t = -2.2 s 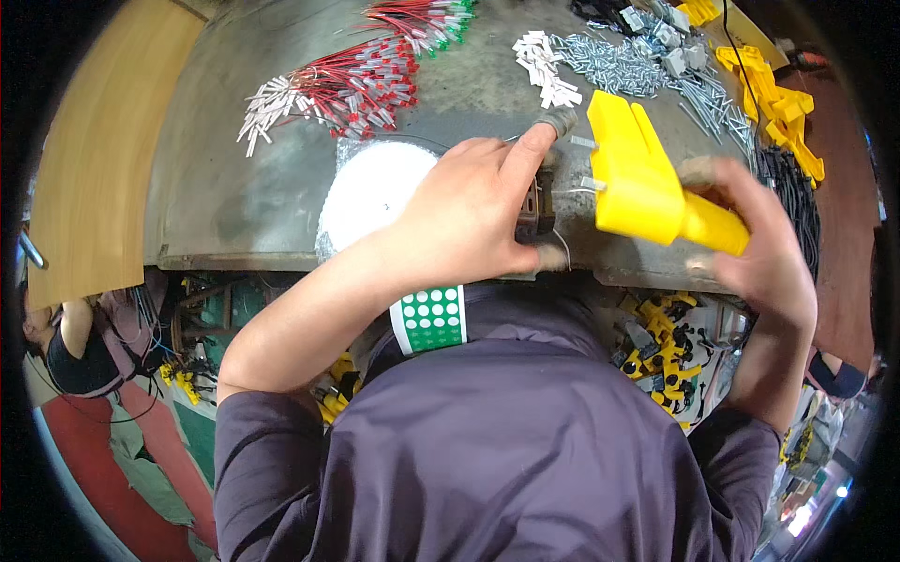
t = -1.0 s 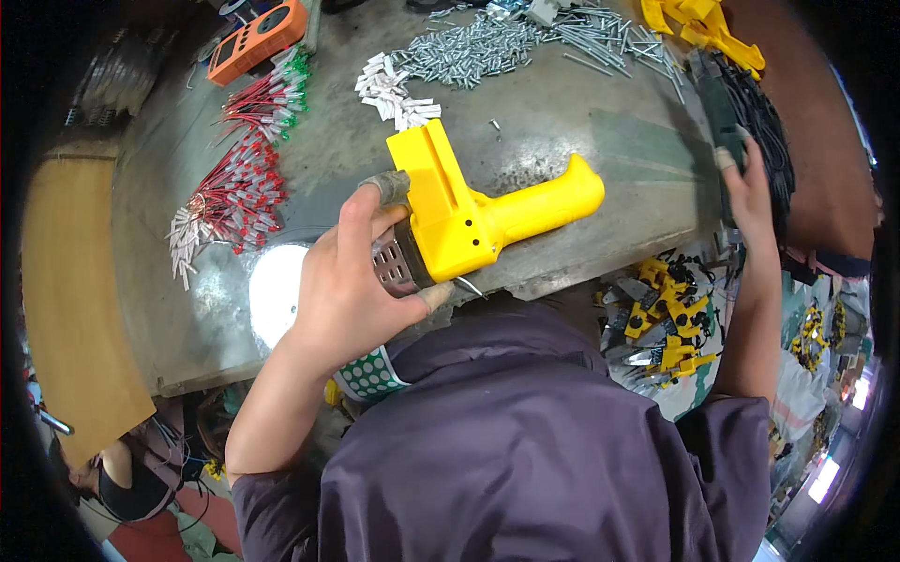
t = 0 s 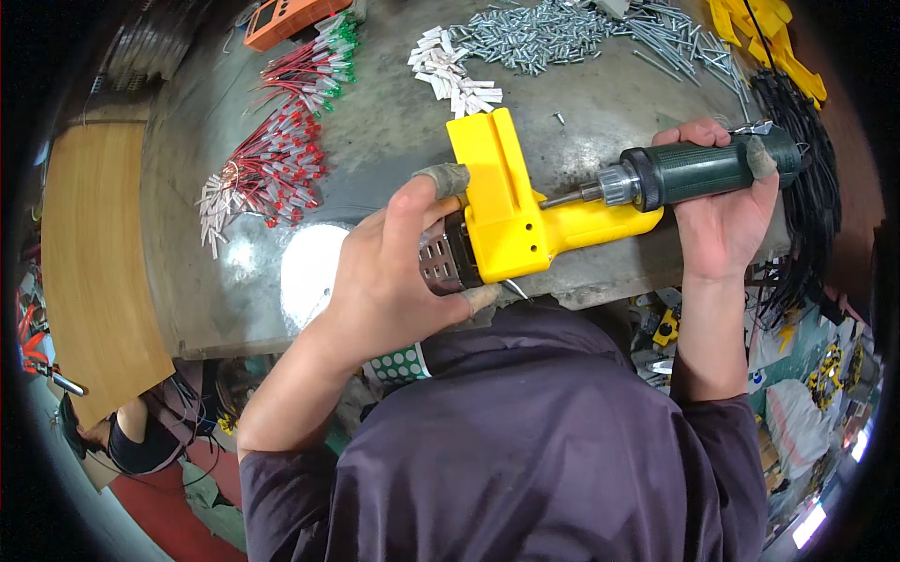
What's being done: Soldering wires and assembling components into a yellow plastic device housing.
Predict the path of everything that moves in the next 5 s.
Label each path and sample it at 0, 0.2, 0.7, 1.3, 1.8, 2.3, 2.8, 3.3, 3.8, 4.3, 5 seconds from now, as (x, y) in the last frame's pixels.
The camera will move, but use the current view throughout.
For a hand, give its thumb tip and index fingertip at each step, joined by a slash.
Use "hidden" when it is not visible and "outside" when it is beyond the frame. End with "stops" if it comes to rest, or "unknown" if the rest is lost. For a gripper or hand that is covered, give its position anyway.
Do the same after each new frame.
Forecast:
yellow plastic housing half: (523, 214) (529, 217) (520, 213) (521, 218) (515, 208) (541, 213) (590, 207) (500, 246) (482, 235) stops
bubble-wrapped round heating plate: (326, 274) (327, 275) (326, 273) (330, 281) (331, 277) (356, 290) (273, 348) (306, 306) (283, 338) stops
dark green electric screwdriver: (689, 170) (693, 172) (691, 166) (704, 224) (725, 207) (779, 157) (757, 204) stops
green indicator light with wires: hidden hidden hidden hidden hidden hidden hidden hidden hidden (332, 29) (411, 163)
left hand: (479, 288)/(446, 178) (477, 291)/(447, 186) (476, 288)/(445, 176) (477, 288)/(454, 177) (473, 287)/(436, 171) (364, 292)/(349, 209) (319, 332)/(304, 305) (393, 341)/(383, 328) (384, 326)/(313, 280) (335, 50)/(351, 72) (394, 189)/(372, 138)
right hand: (769, 161)/(725, 134) (771, 163)/(728, 134) (777, 155)/(728, 125) (795, 224)/(751, 194) (798, 175)/(748, 155) (757, 157)/(782, 136) (587, 214)/(574, 180) (322, 73)/(312, 54) (334, 75)/(318, 47) (401, 20)/outside (492, 145)/(476, 122)

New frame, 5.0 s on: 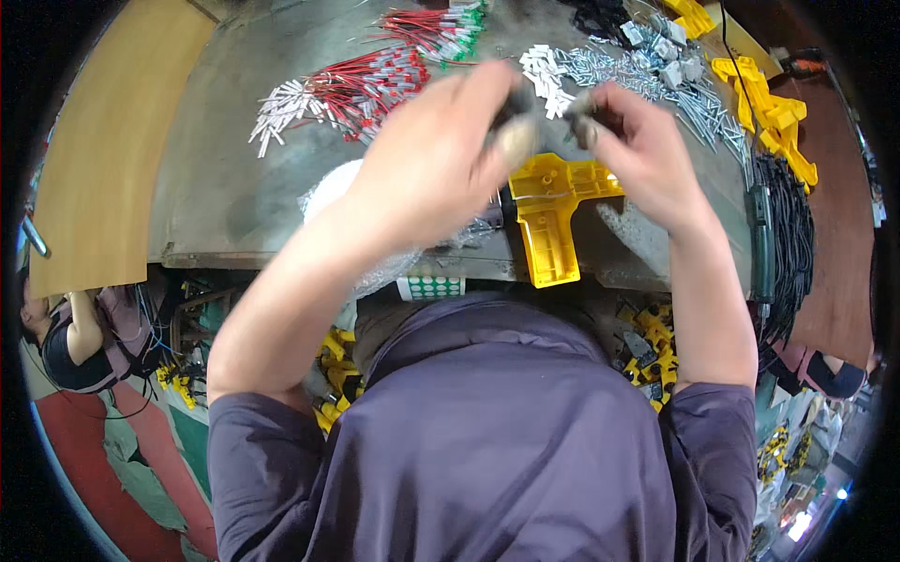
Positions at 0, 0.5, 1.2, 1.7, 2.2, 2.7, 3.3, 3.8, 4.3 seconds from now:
yellow plastic housing half: (553, 201) (543, 214) (543, 221) (552, 221) (549, 244) (542, 236) (550, 232) (545, 245) (545, 244)
bubble-wrapped round heating plate: (359, 225) (360, 208) (342, 215) (349, 216) (365, 208) (363, 211) stops
green indicator light with wires: (562, 112) (573, 181) (548, 187) (548, 187) (548, 187) (553, 178) (559, 170) (558, 160) (556, 151)
red indicator light with wires: hidden hidden (377, 93) (587, 113) (585, 234) (553, 213) (604, 178) (589, 156) (573, 160)
left hand: (522, 132)/(510, 92) (473, 245)/(486, 162) (469, 241)/(488, 171) (473, 254)/(496, 180) (505, 253)/(535, 231) (467, 245)/(504, 172) (554, 198)/(542, 130) (549, 213)/(550, 135) (551, 206)/(548, 122)
right hand: (583, 137)/(573, 118) (569, 190)/(564, 176) (381, 95)/(389, 77) (581, 117)/(578, 102) (591, 225)/(577, 205) (577, 222)/(573, 207) (574, 208)/(574, 173) (547, 220)/(561, 212) (558, 218)/(552, 207)

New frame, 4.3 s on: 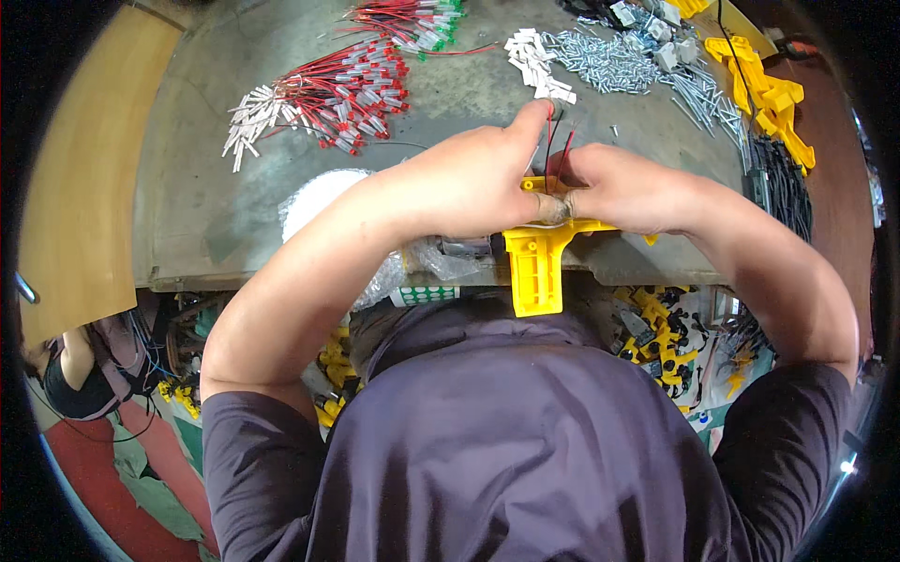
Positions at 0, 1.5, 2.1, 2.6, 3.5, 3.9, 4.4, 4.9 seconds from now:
green indicator light with wires: (551, 148) (554, 157) (534, 186) (525, 172) hidden hidden hidden hidden
red indicator light with wires: (567, 152) (586, 157) (545, 151) (546, 145) (575, 158) (577, 166) (554, 160) (551, 161)
left hand: (546, 202)/(540, 112) (507, 176)/(456, 98) (508, 175)/(454, 96) (502, 170)/(450, 99) (495, 206)/(546, 133) (503, 208)/(555, 138) (519, 209)/(507, 151) (497, 194)/(504, 154)
right hand: (553, 215)/(546, 201) (564, 174)/(573, 157) (542, 193)/(537, 169) (532, 197)/(525, 191) (582, 222)/(570, 190) (579, 234)/(572, 201) (569, 210)/(559, 190) (553, 219)/(546, 194)

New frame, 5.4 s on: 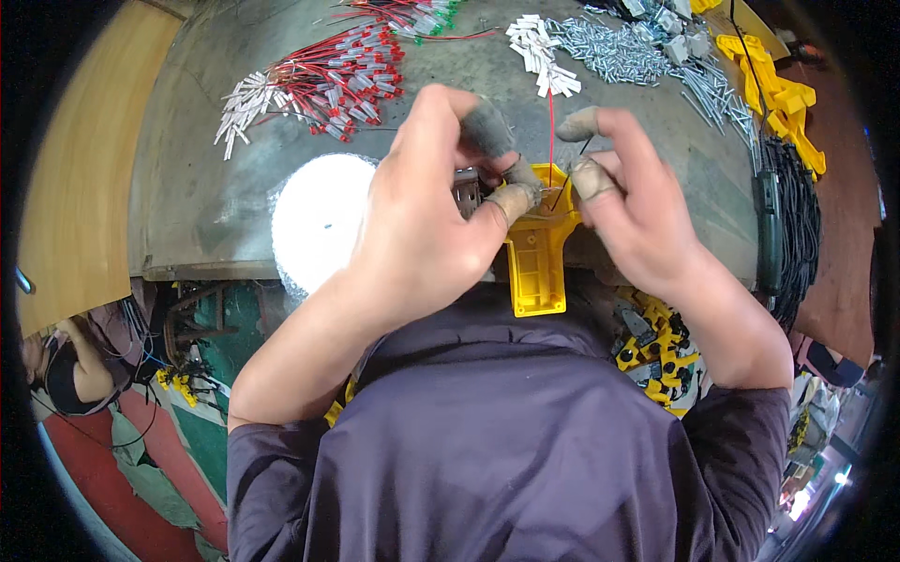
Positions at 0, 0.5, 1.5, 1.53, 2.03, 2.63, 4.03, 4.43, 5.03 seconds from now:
yellow plastic housing half: (541, 229) (541, 229) (541, 229) (541, 229) (541, 229) (541, 229) (541, 229) (541, 229) (514, 195)
bubble-wrapped round heating plate: (332, 225) (332, 225) (332, 225) (332, 225) (332, 225) (332, 225) (332, 225) (332, 225) (338, 196)
red indicator light with wires: (560, 162) (556, 150) (543, 195) (542, 197) (555, 199) (560, 200) hidden (543, 157) (543, 157)
left hand: (516, 196)/(489, 135) (510, 196)/(500, 149) (514, 202)/(470, 139) (514, 200)/(469, 138) (490, 207)/(501, 172) (514, 224)/(524, 203) (504, 204)/(495, 156) (481, 204)/(487, 153) (447, 227)/(385, 135)
right hand: (575, 184)/(572, 160) (562, 217)/(556, 189) (550, 229)/(572, 153) (548, 231)/(570, 154) (577, 234)/(568, 175) (579, 234)/(576, 214) (559, 230)/(547, 198) (538, 221)/(525, 191) (804, 237)/(816, 237)

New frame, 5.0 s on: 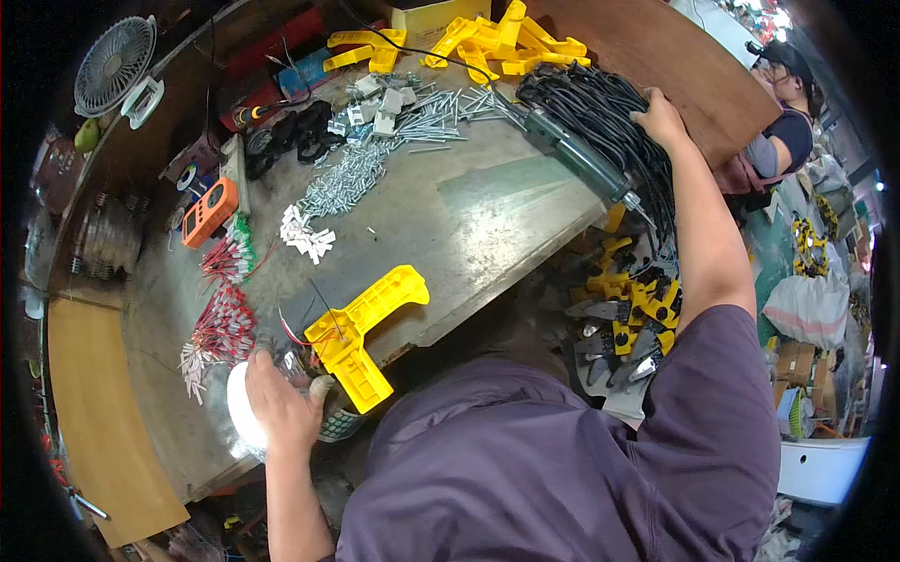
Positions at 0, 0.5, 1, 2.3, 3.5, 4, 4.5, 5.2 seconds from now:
bundled black power cord: (644, 119) (641, 99) (527, 138) (467, 224) (454, 223) (454, 226) (464, 222) (468, 216)
small white insulating sleeve: hidden hidden hidden hidden (189, 357) (292, 357) (305, 360) (345, 366)
left hand: (329, 378)/(262, 349) (317, 375)/(254, 349) (555, 348)/(498, 253) (367, 338)/(315, 305) (199, 384)/(194, 364) (305, 360)/(269, 342) (323, 361)/(286, 349) (365, 375)/(308, 345)
right hand: (634, 108)/(645, 94) (643, 87)/(646, 77) (414, 10)/outside (398, 340)/(394, 336) (390, 324)/(386, 321) (394, 348)/(386, 350) (406, 357)/(395, 355) (409, 368)/(372, 332)

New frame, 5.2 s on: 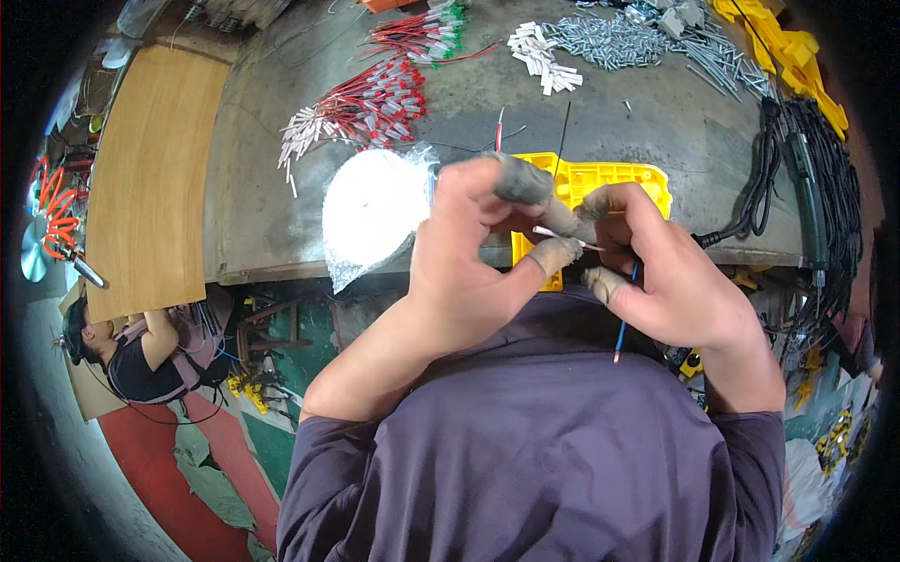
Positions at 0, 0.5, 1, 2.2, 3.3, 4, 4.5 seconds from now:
bundled black power cord: (758, 185) (762, 195) (751, 186) (730, 159) (734, 160) (748, 162) (738, 160)
left hand: (554, 254)/(529, 181) (538, 263)/(549, 222) (507, 221)/(475, 175) (528, 227)/(523, 212) (508, 198)/(533, 135) (547, 140)/(513, 48) (572, 139)/(538, 65)
right hand: (607, 278)/(591, 212) (591, 268)/(576, 238) (602, 240)/(588, 225) (581, 225)/(575, 214) (565, 206)/(562, 182) (615, 193)/(617, 170) (591, 168)/(606, 149)

